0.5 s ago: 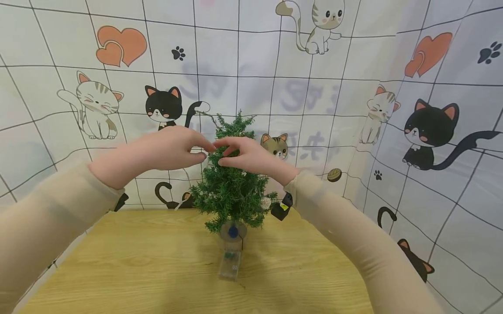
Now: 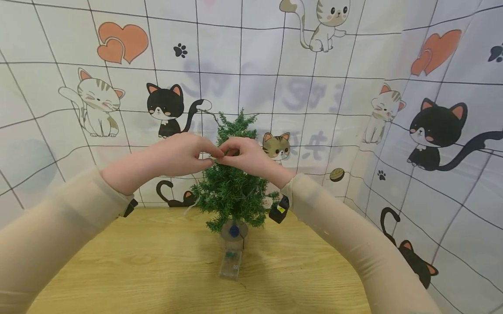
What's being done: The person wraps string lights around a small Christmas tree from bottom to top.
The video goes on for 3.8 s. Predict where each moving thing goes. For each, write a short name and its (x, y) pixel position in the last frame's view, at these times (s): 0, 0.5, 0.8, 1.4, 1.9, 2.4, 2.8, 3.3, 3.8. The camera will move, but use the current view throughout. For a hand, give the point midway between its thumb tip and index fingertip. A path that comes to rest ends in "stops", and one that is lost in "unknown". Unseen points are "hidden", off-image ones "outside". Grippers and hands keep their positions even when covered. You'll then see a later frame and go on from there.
string lights with white woven balls: (216, 159) (210, 158) (210, 159) (211, 166) (211, 164) (228, 155) (246, 143) (257, 141) (258, 137)
left hand: (221, 160) (208, 162) (203, 169) (195, 165) (194, 153) (233, 139) (249, 123) (251, 111) (255, 102)
right hand: (220, 158) (220, 156) (224, 154) (238, 156) (235, 171) (238, 156) (257, 136) (268, 137) (267, 133)

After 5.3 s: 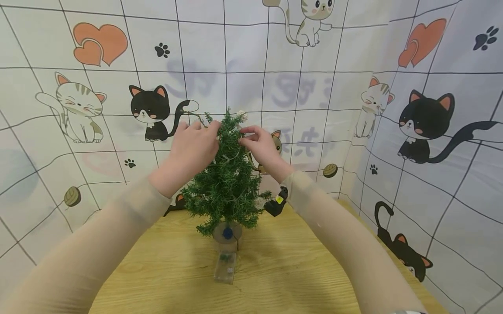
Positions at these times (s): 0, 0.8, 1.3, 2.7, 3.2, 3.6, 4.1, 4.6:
left hand: (221, 136) (217, 147) (222, 163) (208, 153) (175, 158) (177, 202) (206, 233) (209, 232)
right hand: (242, 135) (241, 145) (239, 147) (252, 156) (277, 183) (272, 207) (257, 224) (249, 226)

